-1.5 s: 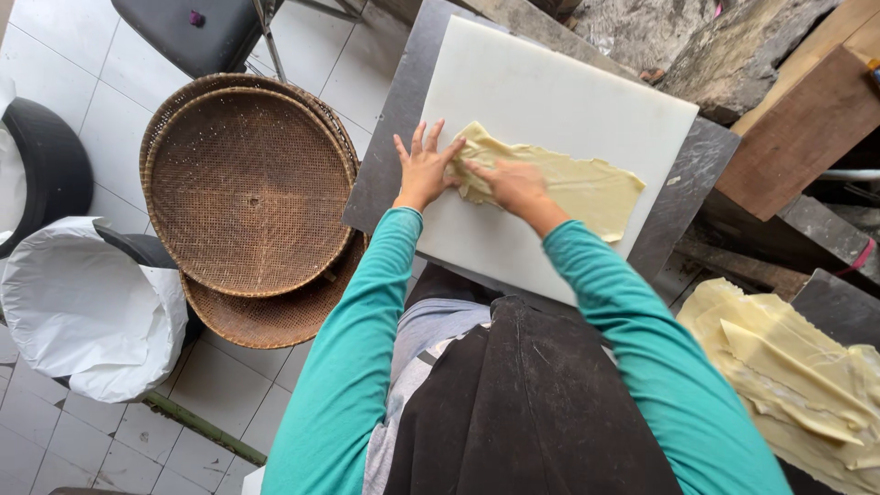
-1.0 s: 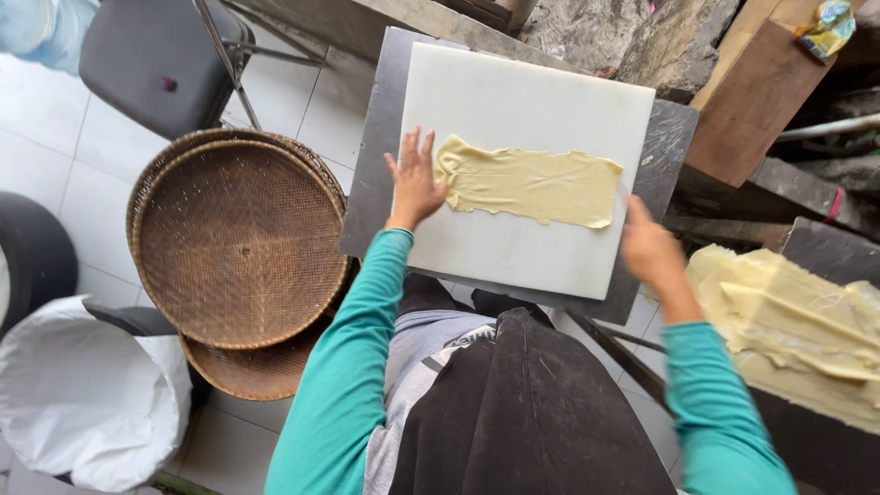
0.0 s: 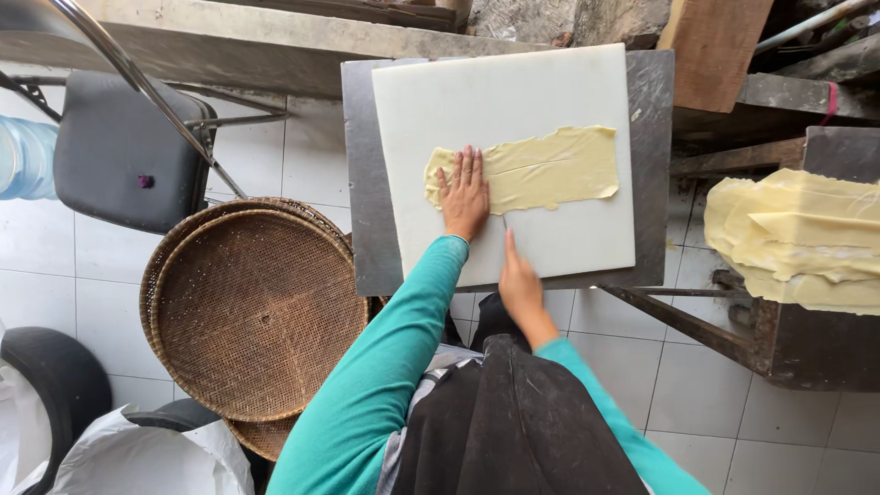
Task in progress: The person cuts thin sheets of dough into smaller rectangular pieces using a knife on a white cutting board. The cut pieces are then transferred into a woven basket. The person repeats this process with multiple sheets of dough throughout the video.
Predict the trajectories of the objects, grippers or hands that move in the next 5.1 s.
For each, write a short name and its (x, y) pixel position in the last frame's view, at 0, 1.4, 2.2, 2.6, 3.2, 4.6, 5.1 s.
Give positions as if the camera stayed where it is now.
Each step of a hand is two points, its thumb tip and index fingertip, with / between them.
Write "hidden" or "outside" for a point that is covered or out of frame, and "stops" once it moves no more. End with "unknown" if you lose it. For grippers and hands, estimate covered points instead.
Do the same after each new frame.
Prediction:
white cutting board: (510, 168) (477, 203) (233, 396) (261, 435) (454, 257) (525, 205) (525, 205)
small knife with teal handle: (505, 226) (605, 258) (305, 269) (321, 303) (592, 282) outside outside
thin yellow dough sheet: (523, 170) (483, 207) (286, 295) (228, 330) stops
thin yellow dough sheet: (797, 237) (797, 237) (797, 237) (797, 237) (797, 237) outside (867, 262)
left hand: (484, 183)/(476, 152) (386, 266)/(355, 264) (222, 494)/(235, 485) outside (343, 305)/(340, 307) (787, 244)/(811, 225) (690, 253)/(701, 181)
right hand: (507, 260)/(510, 225) (598, 258)/(604, 252) (316, 299)/(317, 295) (329, 327)/(339, 324) (576, 283)/(585, 291) outside outside

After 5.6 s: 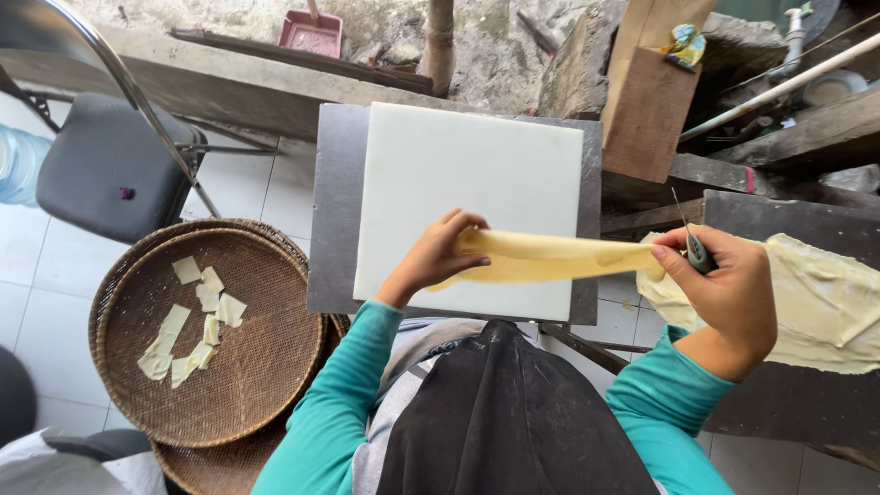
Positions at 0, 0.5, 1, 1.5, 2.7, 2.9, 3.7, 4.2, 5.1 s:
white cutting board: (470, 210) (470, 210) (470, 210) (470, 210) (470, 210) (470, 210) (470, 210) (470, 210) (424, 243)
small knife with teal handle: (692, 239) (544, 197) (423, 206) (394, 205) (463, 232) (596, 264) (463, 233) (484, 232) (537, 297)
thin yellow dough sheet: (550, 256) (457, 221) (438, 198) (438, 198) (438, 198) (438, 198) (438, 198) (438, 198) (417, 243)
left hand: (487, 257)/(481, 226) (406, 215)/(384, 207) (395, 231)/(377, 190) (377, 235)/(395, 188) (378, 242)/(403, 194) (386, 235)/(407, 189) (439, 201)/(435, 171) (465, 202)/(461, 171) (333, 281)/(312, 277)
right hand: (656, 245)/(663, 235) (531, 205)/(548, 202) (440, 217)/(434, 204) (412, 217)/(406, 208) (485, 242)/(477, 235) (597, 276)/(594, 267) (461, 264)/(467, 233) (477, 263)/(487, 233) (513, 300)/(532, 298)

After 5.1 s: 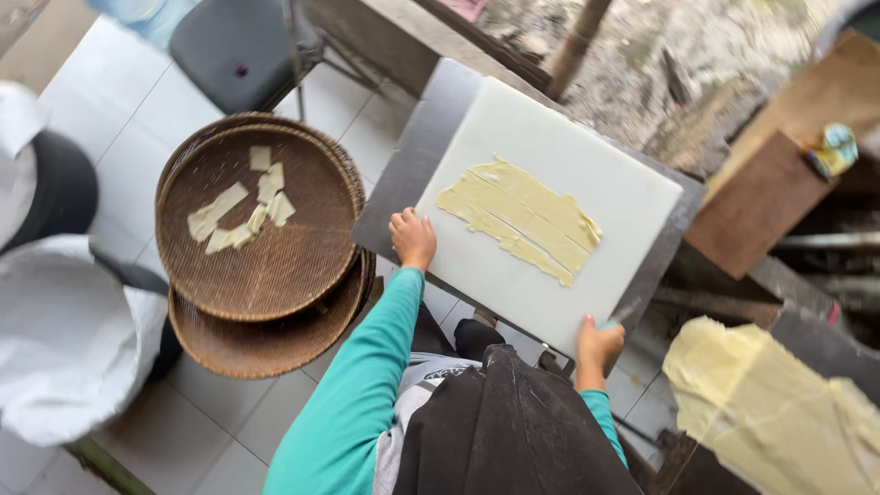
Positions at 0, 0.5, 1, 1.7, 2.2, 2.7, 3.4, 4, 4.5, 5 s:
white cutting board: (539, 217) (367, 285) (264, 281) (531, 240) (665, 246) stops
small knife with teal handle: (615, 320) (557, 238) (374, 187) (632, 334) outside outside outside (843, 344) (740, 298) (762, 245)
thin yellow dough sheet: (520, 219) (402, 246) (306, 249) stops
thin yellow dough sheet: (770, 412) (770, 412) (770, 412) (770, 412) (770, 412) (824, 424) outside (702, 237) (628, 238) (637, 249)
left hand: (427, 221)/(410, 210) (287, 320)/(296, 323) (225, 350)/(235, 353) (409, 234)/(408, 231) (647, 292)/(660, 272) outside outside (610, 206)/(630, 194) (561, 227)/(551, 203) (651, 327)/(680, 303)
right hand: (589, 313)/(609, 320) (536, 262)/(536, 255) (364, 198)/(374, 205) (624, 318)/(630, 336) outside outside outside (847, 327)/(829, 341) (718, 286)/(731, 299) (731, 252)/(746, 252)

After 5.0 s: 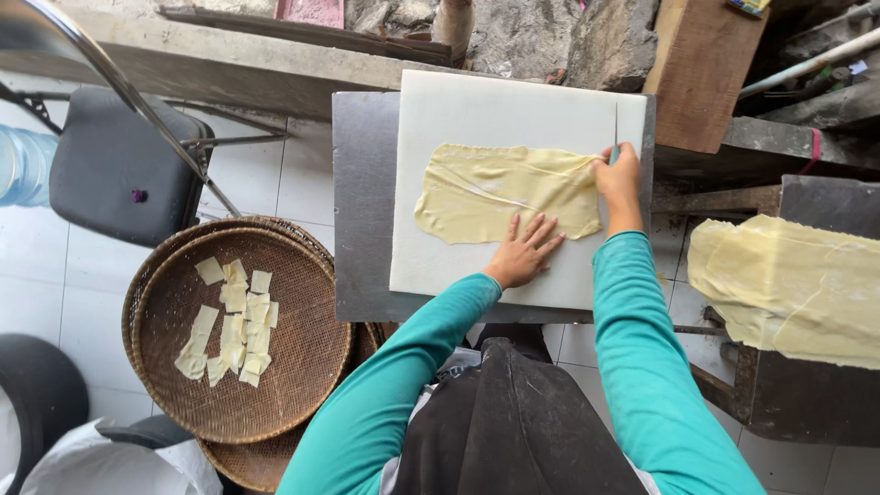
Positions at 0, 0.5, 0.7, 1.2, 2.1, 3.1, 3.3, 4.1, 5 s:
white cutting board: (514, 191) (514, 191) (514, 191) (514, 191) (514, 191) (514, 191) (514, 191) (512, 243) (166, 399)
small knife with teal handle: (615, 143) (421, 185) (511, 194) (443, 208) (463, 132) (537, 176) (542, 142) (617, 279) (238, 247)
thin yellow dough sheet: (507, 194) (497, 192) (497, 192) (497, 192) (497, 192) (497, 192) (497, 192) (494, 236) (172, 363)
left hand: (548, 261)/(562, 229) (417, 223)/(419, 167) (418, 225)/(426, 167) (413, 230)/(420, 168) (448, 176)/(444, 144) (508, 177)/(505, 142) (524, 175)/(525, 143) (388, 257)/(374, 261) (182, 466)/(199, 457)
right hand: (591, 160)/(605, 154) (450, 193)/(438, 192) (537, 202)/(523, 196) (470, 216)/(458, 211) (464, 170)/(472, 141) (532, 205)/(539, 180) (539, 176)/(548, 150) (592, 283)/(605, 289) (258, 281)/(273, 275)

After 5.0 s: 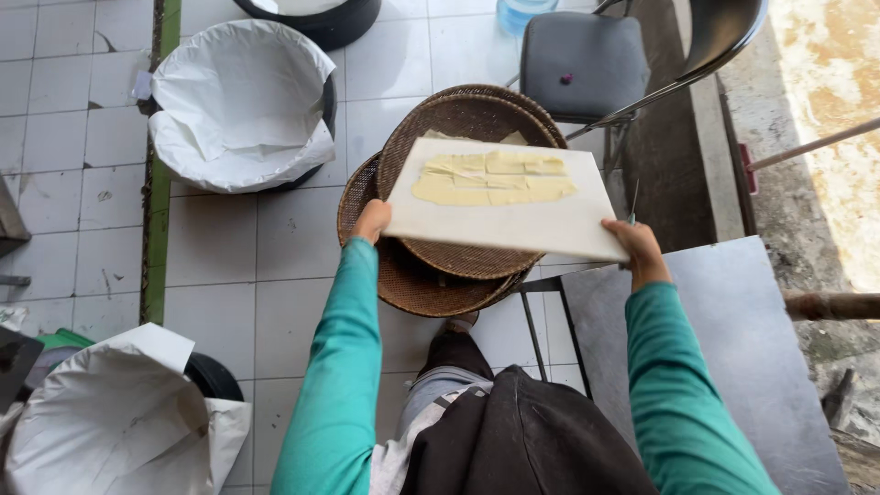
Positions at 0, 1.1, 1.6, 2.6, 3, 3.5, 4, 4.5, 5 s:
white cutting board: (500, 195) (748, 422) (774, 421) stops
small knife with teal handle: (634, 209) outside outside outside outside outside outside outside outside
thin yellow dough sheet: (492, 179) (507, 199) stops
thin yellow dough sheet: outside outside outside outside outside outside (778, 451) (745, 411) (863, 438)
left hand: (392, 210)/(394, 218) (637, 311)/(625, 310) (721, 378)/(733, 367) outside outside outside/(843, 491) (744, 382)/(784, 356) (699, 357)/(689, 339) (820, 338)/(827, 329)
right hand: (604, 231)/(605, 239) outside outside outside outside outside outside outside outside

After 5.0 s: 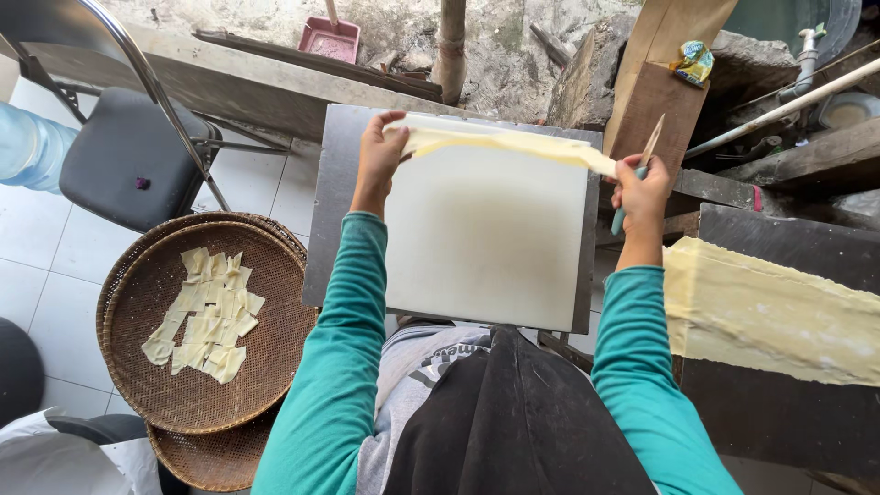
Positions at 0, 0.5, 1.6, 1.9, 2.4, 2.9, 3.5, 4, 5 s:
small knife with teal handle: (642, 165) (565, 208) (532, 193) (545, 174) (540, 157) (540, 157) (543, 191) (427, 204) (409, 235)
thin yellow dough sheet: (503, 142) (461, 213) (453, 202) (449, 200) (453, 197) (452, 192) (448, 204) (432, 209) (432, 209)
left hand: (405, 131)/(402, 118) (452, 223)/(447, 196) (504, 201)/(505, 191) (511, 188)/(511, 181) (515, 171)/(516, 162) (520, 158)/(520, 156) (470, 169)/(455, 148) (377, 242)/(346, 198) (376, 259)/(385, 201)
right hand: (618, 165)/(625, 166) (550, 215)/(560, 206) (522, 202)/(527, 199) (530, 185)/(537, 183) (525, 175)/(531, 168) (527, 169)/(533, 168) (524, 205)/(543, 199) (448, 208)/(436, 202) (418, 237)/(403, 231)

